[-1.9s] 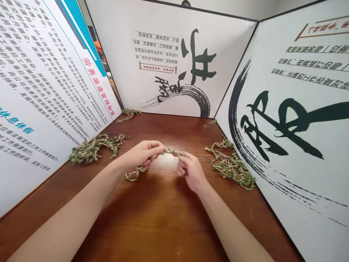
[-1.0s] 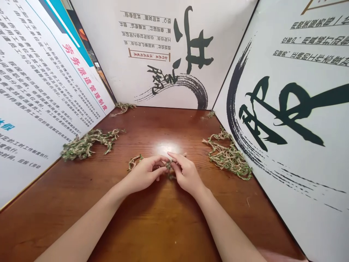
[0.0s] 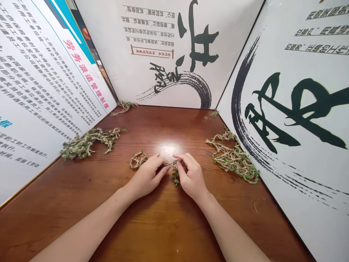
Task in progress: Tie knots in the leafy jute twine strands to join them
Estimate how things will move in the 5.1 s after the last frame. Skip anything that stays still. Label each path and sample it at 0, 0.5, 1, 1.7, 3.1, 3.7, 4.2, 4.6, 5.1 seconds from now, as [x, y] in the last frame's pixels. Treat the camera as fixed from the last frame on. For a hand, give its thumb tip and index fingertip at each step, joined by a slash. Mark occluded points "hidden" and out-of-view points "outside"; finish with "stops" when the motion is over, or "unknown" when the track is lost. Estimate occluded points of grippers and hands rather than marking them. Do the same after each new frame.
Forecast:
leafy jute twine strand: [174, 169] [167, 165] [173, 164] [171, 166] [172, 167] [171, 176] [173, 174] [175, 174] [172, 175]
left hand: [168, 166]/[168, 170] [169, 167]/[172, 171] [168, 165]/[163, 176] [173, 168]/[169, 168] [169, 164]/[169, 168] [168, 164]/[168, 170] [169, 168]/[170, 170] [170, 167]/[170, 170] [170, 169]/[171, 173]
right hand: [179, 162]/[171, 158] [174, 172]/[162, 160] [177, 164]/[178, 163] [174, 171]/[168, 171] [176, 166]/[173, 161] [170, 171]/[169, 170] [166, 170]/[172, 167] [167, 170]/[171, 165] [171, 170]/[172, 167]

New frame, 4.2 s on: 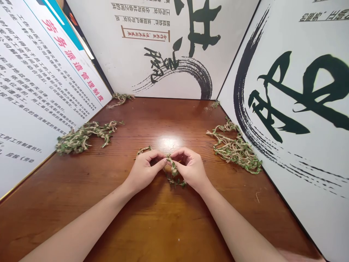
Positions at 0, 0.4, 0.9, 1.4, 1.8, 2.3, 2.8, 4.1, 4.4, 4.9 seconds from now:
leafy jute twine strand: [172, 166] [174, 166] [171, 167] [167, 149] [169, 147] stops
left hand: [168, 160]/[169, 162] [168, 159]/[169, 162] [169, 161]/[170, 164] [169, 141]/[167, 141] [171, 141]/[170, 140] [170, 140]/[169, 140] [170, 141]/[170, 141] [172, 137]/[169, 141] stops
right hand: [164, 162]/[170, 159] [166, 162]/[169, 157] [170, 162]/[171, 159] [167, 143]/[166, 140] [168, 142]/[171, 139] [169, 140]/[169, 140] [174, 138]/[176, 139] [170, 137]/[171, 141] [171, 134]/[173, 139] [170, 139]/[169, 137]

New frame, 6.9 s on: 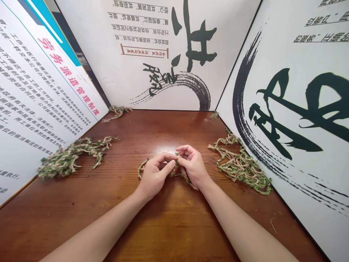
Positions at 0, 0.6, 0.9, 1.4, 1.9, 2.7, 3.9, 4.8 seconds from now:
right hand: [175, 159]/[177, 152] [179, 153]/[180, 149] [175, 157]/[172, 156] [175, 153]/[177, 154] [175, 152]/[178, 153] [178, 150]/[179, 151] [175, 159]/[174, 157] [175, 156]/[177, 155]

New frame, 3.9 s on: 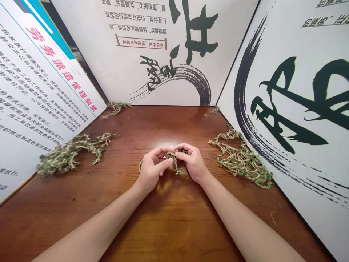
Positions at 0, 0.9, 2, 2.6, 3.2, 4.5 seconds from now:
right hand: [174, 154]/[174, 152] [174, 151]/[177, 150] [177, 148]/[180, 147] [182, 144]/[186, 143] [181, 150]/[179, 142] [176, 152]/[174, 149]

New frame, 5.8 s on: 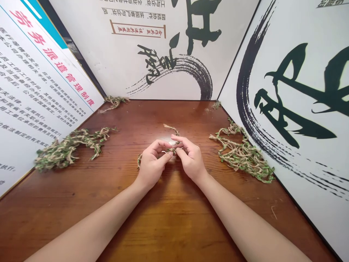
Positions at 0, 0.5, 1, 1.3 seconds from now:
right hand: [177, 150]/[170, 141] [175, 148]/[170, 148] [179, 145]/[174, 145] [181, 144]/[176, 144]

